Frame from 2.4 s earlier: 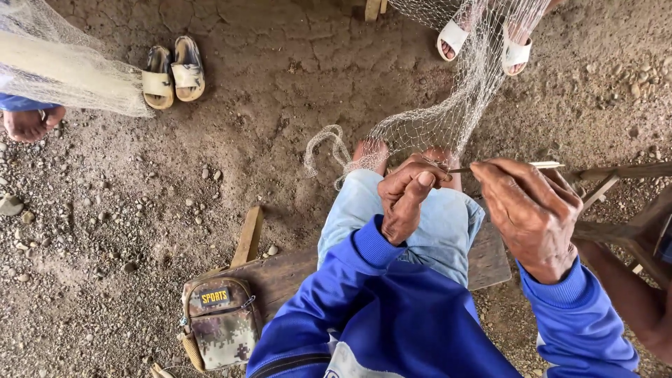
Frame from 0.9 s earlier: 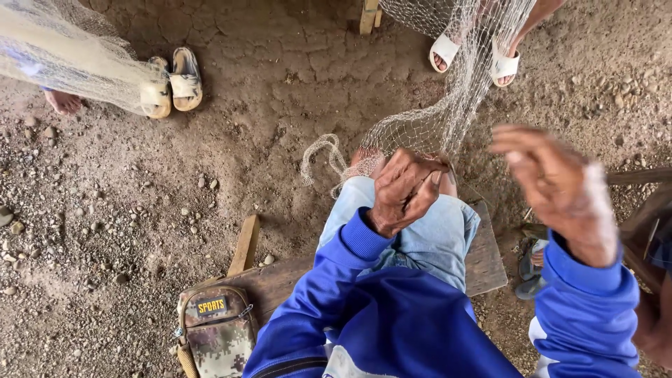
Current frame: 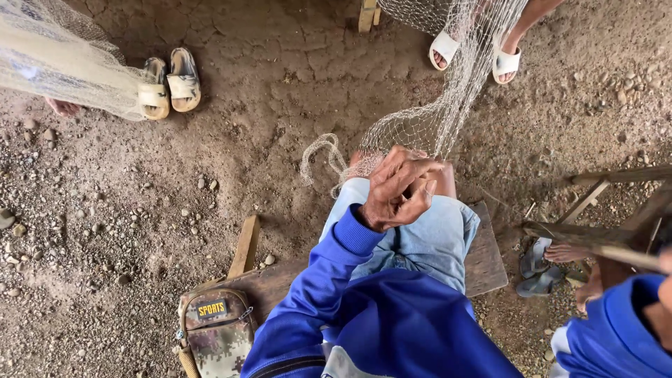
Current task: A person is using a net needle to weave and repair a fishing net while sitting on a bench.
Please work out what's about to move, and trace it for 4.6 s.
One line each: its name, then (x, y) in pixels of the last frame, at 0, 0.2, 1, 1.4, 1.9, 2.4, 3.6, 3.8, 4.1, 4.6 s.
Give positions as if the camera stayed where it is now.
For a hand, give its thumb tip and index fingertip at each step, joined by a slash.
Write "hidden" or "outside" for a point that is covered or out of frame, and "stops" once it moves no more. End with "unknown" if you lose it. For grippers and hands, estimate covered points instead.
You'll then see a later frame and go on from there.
wooden net needle: hidden hidden hidden (464, 341) hidden hidden (466, 177) (459, 167) (459, 151) (473, 189)
white fishing net: (452, 105) (453, 104) (461, 108) (461, 112) (463, 114) (445, 108) (447, 99) (448, 99) (442, 96) (449, 96)
left hand: (433, 181)/(438, 170) (425, 177)/(437, 165) (439, 177)/(447, 176) (445, 186)/(453, 185) (452, 191)/(448, 177) (416, 171)/(432, 175) (414, 150)/(432, 161) (414, 147)/(432, 158) (409, 149)/(424, 162) (405, 142)/(419, 154)

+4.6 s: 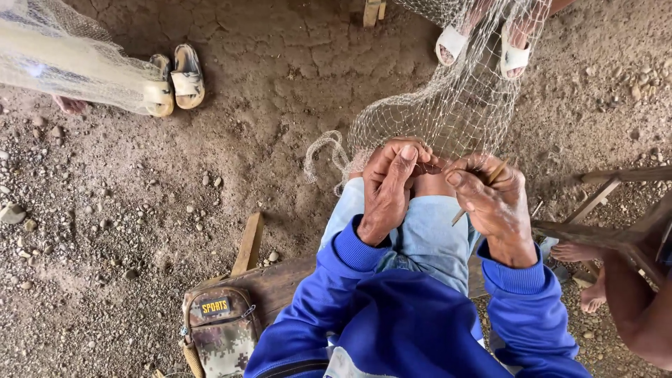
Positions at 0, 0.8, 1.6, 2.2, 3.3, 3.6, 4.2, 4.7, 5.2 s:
wooden net needle: (476, 195) (467, 202) (455, 220) hidden (473, 177) (465, 176) (415, 294) (497, 260) (638, 333)
white fishing net: (452, 100) (442, 106) (430, 104) (443, 104) (441, 107) (444, 110) (444, 104) (448, 110) (450, 109)
left hand: (406, 147)/(420, 159) (395, 149)/(411, 160) (397, 158)/(410, 170) (430, 168)/(432, 157) (410, 166)/(425, 165) (416, 169)/(430, 168) (415, 168)/(428, 163) (428, 178)/(431, 163) (437, 179)/(436, 166)
right hand: (451, 175)/(454, 166) (436, 187)/(443, 182) (458, 185)/(440, 178) unknown

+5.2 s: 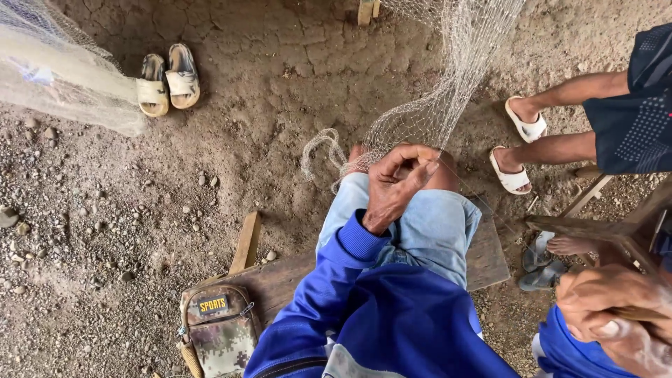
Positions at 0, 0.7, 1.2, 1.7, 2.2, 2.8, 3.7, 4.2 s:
wooden net needle: (635, 313) (454, 350) (363, 317) (484, 185) (458, 174) (382, 268) (466, 180) (566, 187)
left hand: (435, 167)/(434, 155) (434, 169)/(431, 166) (440, 176)/(433, 160) (402, 164)/(414, 161) (407, 166)/(419, 161) (410, 166)/(422, 163) (418, 175)/(429, 165) (416, 167)/(427, 160)
right hand: (590, 324)/(567, 312) (449, 349)/(425, 336) (371, 314)/(349, 301) (460, 189)/(455, 161) (462, 173)/(457, 169) (373, 308)/(376, 299) (429, 178)/(429, 168) (506, 229)/(501, 220)

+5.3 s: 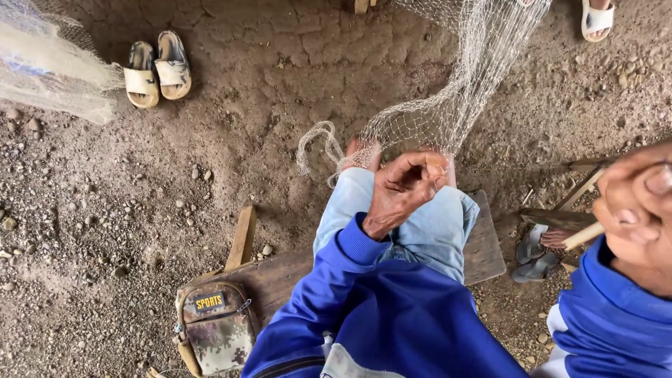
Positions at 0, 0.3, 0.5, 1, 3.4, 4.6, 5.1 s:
wooden net needle: (590, 233) (582, 246) (575, 250) (592, 293) (618, 266) (484, 201) (553, 204)
white fishing net: (460, 92) (460, 93) (462, 92) (457, 92) (470, 92) (477, 70) (536, 76)
left hand: (440, 185)/(437, 162) (439, 185)/(438, 163) (382, 161)/(377, 145) (444, 176)/(439, 157) (468, 169)/(465, 162) (473, 142)/(470, 145) (488, 120)/(519, 107)
right hand: (631, 183)/(605, 176) (631, 175)/(622, 175) (629, 186)/(605, 191) (654, 280)/(629, 280) outside (508, 147)/(492, 145) (549, 179)/(555, 172)

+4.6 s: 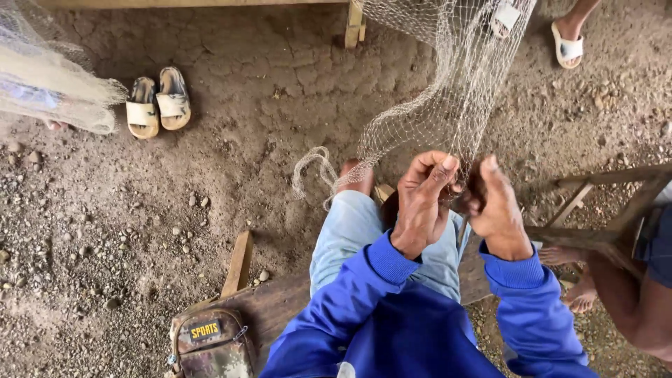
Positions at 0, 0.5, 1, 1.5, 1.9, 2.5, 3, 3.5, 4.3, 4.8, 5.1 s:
wooden net needle: (467, 213) (528, 213) (533, 194) (535, 197) (535, 211) hidden hidden (501, 249) (430, 227) (438, 191) (443, 187)
white fishing net: (452, 94) (503, 98) (488, 90) (496, 93) (434, 92) (424, 96) (430, 105) (415, 102) (417, 106) (433, 105) (432, 104)
left hand: (452, 158)/(449, 161) (464, 138)/(492, 126) (403, 149)/(418, 138) (446, 185)/(482, 169) (428, 165)/(434, 164) (415, 168)/(419, 169) (421, 176)/(422, 180) (411, 176)/(416, 179) (419, 179)/(419, 172) (432, 190)/(434, 188) (432, 187)/(432, 186)
right hand: (485, 162)/(470, 161) (523, 190)/(527, 183) (521, 170)/(525, 178) (523, 170)/(521, 173) (530, 182)/(520, 177) (494, 271)/(485, 265) (435, 270)/(429, 273) (492, 242)/(482, 227) (427, 203)/(426, 210) (450, 186)/(460, 180) (458, 183)/(460, 185)

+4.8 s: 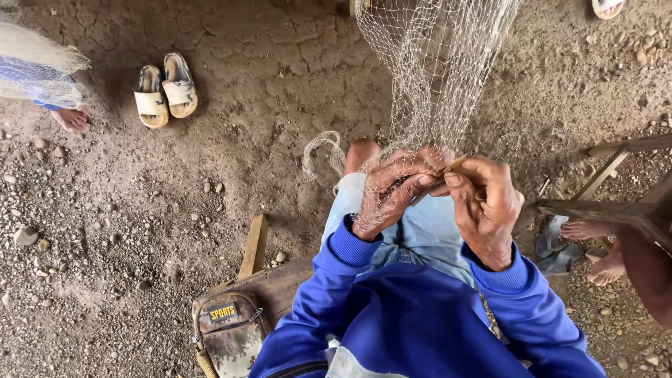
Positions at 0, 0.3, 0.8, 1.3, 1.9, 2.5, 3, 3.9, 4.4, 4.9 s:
wooden net needle: (439, 178) (443, 174) (571, 154) (609, 181) (539, 209) (498, 191) (501, 204) (501, 213) (487, 232) (454, 248)
white fishing net: (433, 82) (430, 81) (397, 82) (392, 81) (401, 83) (394, 81) (407, 82) (408, 86) (415, 91) (413, 93)
left hand: (433, 176)/(435, 173) (431, 174)/(432, 173) (393, 168)/(401, 167) (388, 163)/(397, 163) (404, 160)/(405, 157) (396, 153)/(399, 152) (412, 161)/(410, 163) (410, 162)/(409, 161) (370, 150)/(407, 159) (407, 179)/(417, 174)
right hand: (452, 172)/(463, 165) (460, 169)/(463, 171) outside/(656, 118) (669, 142)/(644, 154) (542, 183)/(525, 185) (488, 203)/(471, 189) (488, 218)/(478, 204) (493, 230)/(492, 220) (475, 247)/(464, 220) (446, 263)/(430, 233)

